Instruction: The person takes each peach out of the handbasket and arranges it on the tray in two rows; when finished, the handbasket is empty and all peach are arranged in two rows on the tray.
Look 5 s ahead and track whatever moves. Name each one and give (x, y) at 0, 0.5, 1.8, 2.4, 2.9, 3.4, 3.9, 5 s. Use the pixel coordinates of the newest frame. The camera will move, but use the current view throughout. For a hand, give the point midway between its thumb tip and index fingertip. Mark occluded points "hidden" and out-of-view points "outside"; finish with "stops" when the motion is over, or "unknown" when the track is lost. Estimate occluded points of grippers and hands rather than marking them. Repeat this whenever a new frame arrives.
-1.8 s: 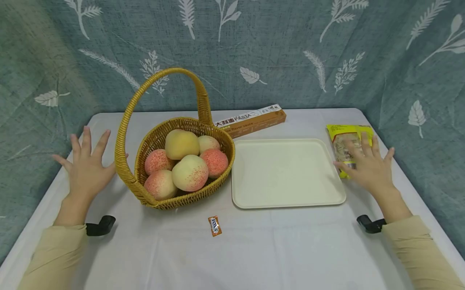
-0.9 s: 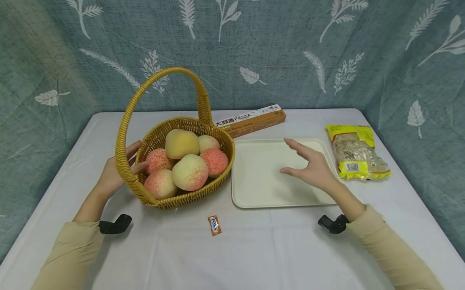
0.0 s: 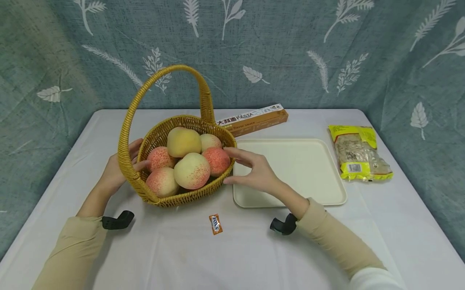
pale cream peach with pink blush: (192, 171) (192, 171) (191, 172) (196, 168) (216, 155) (242, 141) (254, 141) (248, 140)
right hand: (216, 164) (196, 166) (180, 173) (186, 168) (208, 152) (234, 141) (243, 140) (237, 139)

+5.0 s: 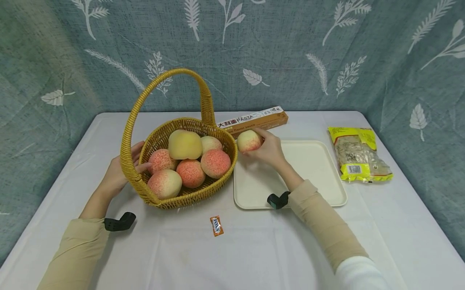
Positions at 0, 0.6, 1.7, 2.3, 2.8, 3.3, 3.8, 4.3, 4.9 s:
right hand: (238, 141) (235, 141) (233, 142) (235, 132) (219, 139) (206, 152) (202, 158) (201, 161) (201, 162)

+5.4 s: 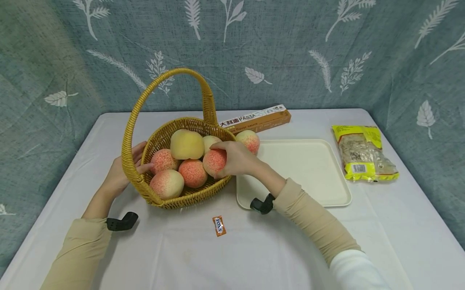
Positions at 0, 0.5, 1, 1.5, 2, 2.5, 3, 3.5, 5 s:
pink speckled peach: (216, 163) (218, 154) (232, 143) (249, 138) (268, 136) (276, 140) (274, 147) (272, 147) (271, 140)
right hand: (204, 161) (207, 152) (222, 139) (240, 135) (258, 133) (266, 135) (263, 140) (260, 142) (260, 134)

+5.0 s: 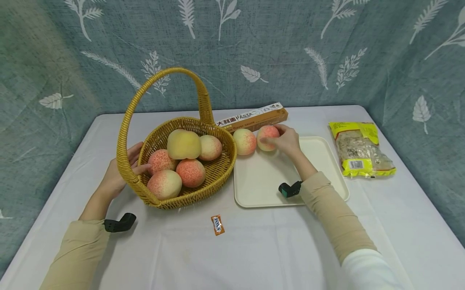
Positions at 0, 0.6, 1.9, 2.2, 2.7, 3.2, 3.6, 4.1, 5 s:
right hand: (257, 132) (258, 132) (239, 123) (218, 124) (190, 126) (178, 133) (175, 135) (173, 140) (175, 145)

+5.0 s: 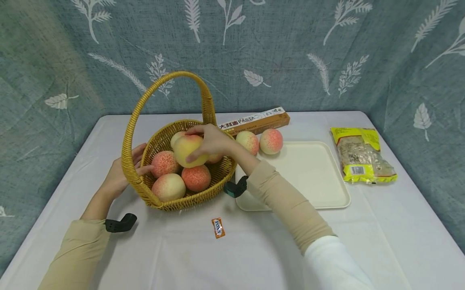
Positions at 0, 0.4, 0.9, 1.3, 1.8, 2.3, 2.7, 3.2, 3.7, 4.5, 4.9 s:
large yellow peach: (191, 151) (199, 143) (216, 137) (244, 134) (272, 132) (293, 133) (300, 139) (296, 145) stops
right hand: (178, 146) (186, 140) (204, 133) (231, 131) (261, 129) (281, 128) (287, 134) (283, 140) (282, 141) (290, 145) (290, 145)

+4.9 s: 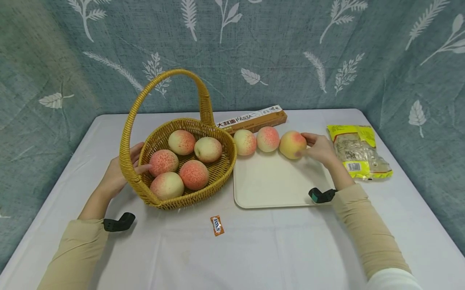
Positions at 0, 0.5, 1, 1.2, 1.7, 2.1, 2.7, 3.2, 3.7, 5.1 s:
red speckled peach: (194, 175) (194, 175) (194, 175) (194, 175) (194, 175) (194, 175) (194, 175) (193, 175) (193, 175) (214, 151)
right hand: (287, 143) (287, 143) (280, 135) (273, 133) (241, 137) (207, 148) (188, 165) (183, 171) (183, 174) (203, 148)

